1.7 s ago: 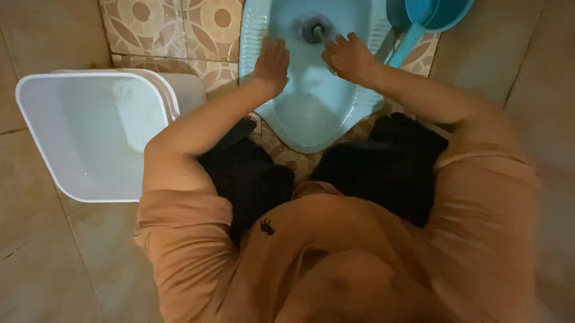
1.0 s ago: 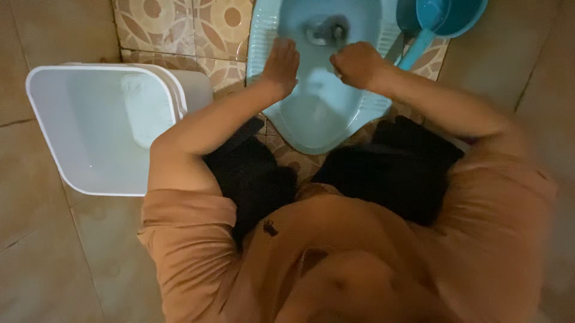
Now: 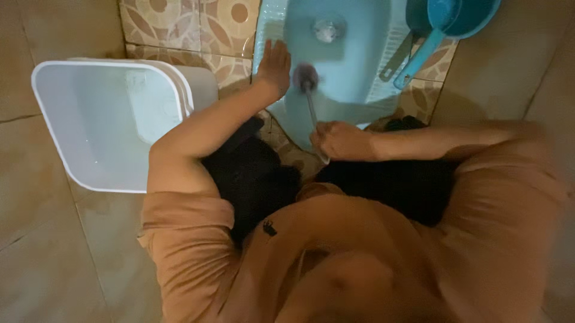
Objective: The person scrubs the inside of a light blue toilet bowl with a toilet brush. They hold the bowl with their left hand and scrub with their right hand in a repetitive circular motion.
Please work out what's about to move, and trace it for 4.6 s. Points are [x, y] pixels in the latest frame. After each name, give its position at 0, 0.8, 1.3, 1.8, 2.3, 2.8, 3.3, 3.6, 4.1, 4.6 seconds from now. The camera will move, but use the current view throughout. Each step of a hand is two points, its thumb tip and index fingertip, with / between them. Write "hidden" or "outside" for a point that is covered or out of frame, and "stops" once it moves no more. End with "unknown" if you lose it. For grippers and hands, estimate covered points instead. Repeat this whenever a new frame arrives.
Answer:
toilet brush: [311, 104] [318, 41] [327, 11] [336, 0] [346, 7] [349, 23] [351, 37] [336, 39] [344, 50] [342, 58]
right hand: [328, 135]/[326, 128] [326, 80]/[318, 72] [345, 3]/[343, 13] outside/[355, 6] [355, 14]/[352, 14] [353, 16]/[358, 15] [357, 47]/[361, 49] [339, 80]/[340, 76] [340, 108]/[344, 104] [337, 107]/[339, 106]

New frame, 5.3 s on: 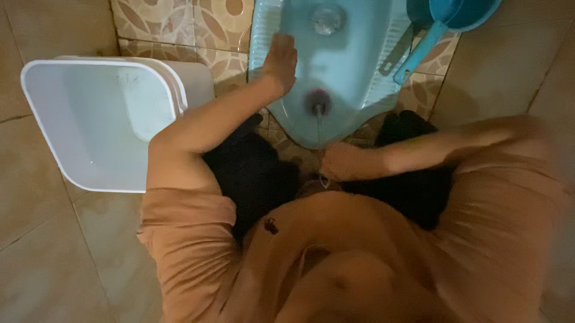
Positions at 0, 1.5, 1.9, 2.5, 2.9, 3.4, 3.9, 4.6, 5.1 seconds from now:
toilet brush: [320, 127] [309, 73] [308, 8] [321, 5] outside [325, 2] [336, 18] [343, 24] [340, 49]
left hand: [292, 75]/[291, 45] [281, 64]/[285, 42] [280, 71]/[285, 42] [282, 68]/[288, 43] [282, 68]/[290, 41] [284, 65]/[289, 41] [287, 68]/[293, 43] stops
right hand: [331, 168]/[334, 162] [314, 111]/[315, 106] [315, 23]/[320, 28] outside/[331, 12] [343, 10]/[339, 16] [337, 9]/[337, 16] [345, 21]/[343, 15] [347, 49]/[348, 45] [336, 93]/[334, 85]

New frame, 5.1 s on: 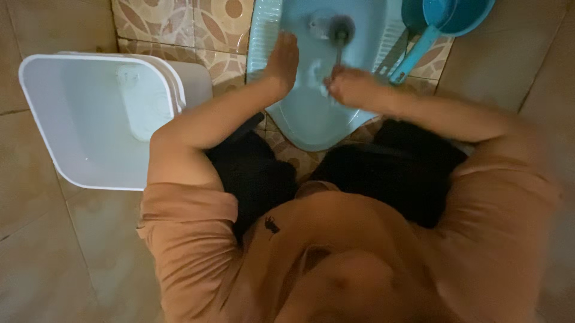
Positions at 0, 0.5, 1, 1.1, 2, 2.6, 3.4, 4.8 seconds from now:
toilet brush: [340, 52] [346, 61] [353, 66] [349, 89] [355, 25] [328, 20] [309, 63] [325, 50]
left hand: [289, 69]/[293, 45] [288, 70]/[292, 44] [289, 73]/[292, 45] [288, 78]/[289, 47] [287, 70]/[292, 46] [286, 75]/[290, 48] [282, 67]/[286, 47] [275, 76]/[285, 49]
right hand: [336, 96]/[333, 88] [335, 110]/[337, 104] [331, 114]/[337, 112] [336, 136]/[340, 130] [348, 74]/[348, 66] [330, 64]/[327, 57] [321, 56]/[325, 63] [318, 96]/[324, 90]

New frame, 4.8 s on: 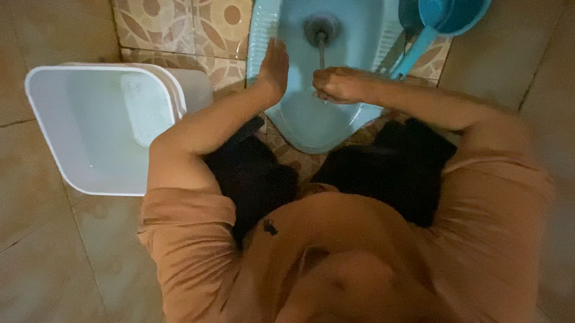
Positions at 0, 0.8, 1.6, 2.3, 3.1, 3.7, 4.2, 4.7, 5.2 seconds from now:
toilet brush: [322, 51] [334, 43] [340, 24] [330, 31] [319, 13] [321, 12] [330, 11] [318, 24] [315, 108]
left hand: [274, 78]/[283, 52] [281, 70]/[284, 47] [280, 71]/[286, 49] [281, 74]/[287, 50] [284, 72]/[290, 49] stops
right hand: [316, 97]/[322, 91] [330, 71]/[335, 69] [337, 60]/[336, 58] [331, 42]/[329, 32] outside/[334, 3] outside/[331, 11] outside/[343, 4] [326, 13]/[331, 24] [318, 139]/[313, 134]

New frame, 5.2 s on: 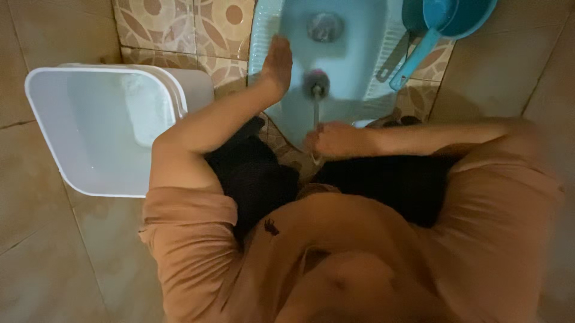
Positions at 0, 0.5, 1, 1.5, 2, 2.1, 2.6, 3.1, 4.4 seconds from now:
toilet brush: [316, 108] [311, 113] [322, 58] [324, 78] [324, 82] stops
blue plastic water dipper: [452, 18] [452, 18] [452, 18] [452, 18] [425, 15] [411, 14] [359, 13] [332, 21] [453, 28]
left hand: [281, 68]/[286, 45] [283, 65]/[289, 43] [322, 95]/[328, 59] [326, 94]/[331, 84] [327, 96]/[329, 88] [328, 96]/[328, 89] [326, 98]/[325, 91] stops
right hand: [319, 139]/[313, 134] [316, 150]/[315, 146] [329, 99]/[330, 90] [417, 47]/[424, 44] [402, 28]/[404, 30] [393, 32]/[398, 25] [354, 27]/[365, 2] [357, 50]/[361, 32] [413, 46]/[418, 29]

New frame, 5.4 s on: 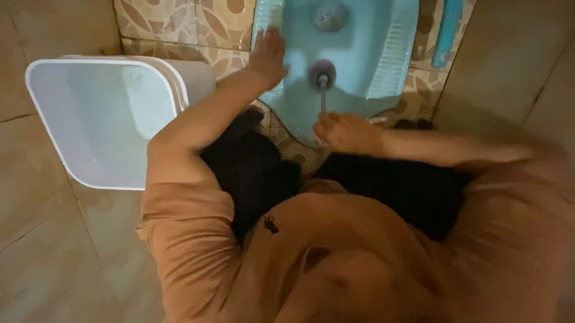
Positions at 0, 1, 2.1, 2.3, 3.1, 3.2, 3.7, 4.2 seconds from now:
toilet brush: [323, 97] [321, 34] [327, 31] [328, 27] [336, 26] [343, 17] [321, 15] [325, 3]
left hand: [290, 70]/[283, 37] [285, 64]/[285, 36] [285, 63]/[285, 35] [285, 68]/[285, 39] [294, 76]/[294, 44] [294, 75]/[294, 43] [299, 88]/[304, 52] [306, 102]/[311, 63]
right hand: [323, 130]/[326, 123] [325, 79]/[325, 67] [327, 63]/[329, 60] [332, 62]/[330, 61] [339, 60]/[340, 58] [342, 56]/[342, 52] [329, 39]/[333, 35] outside/[350, 4]

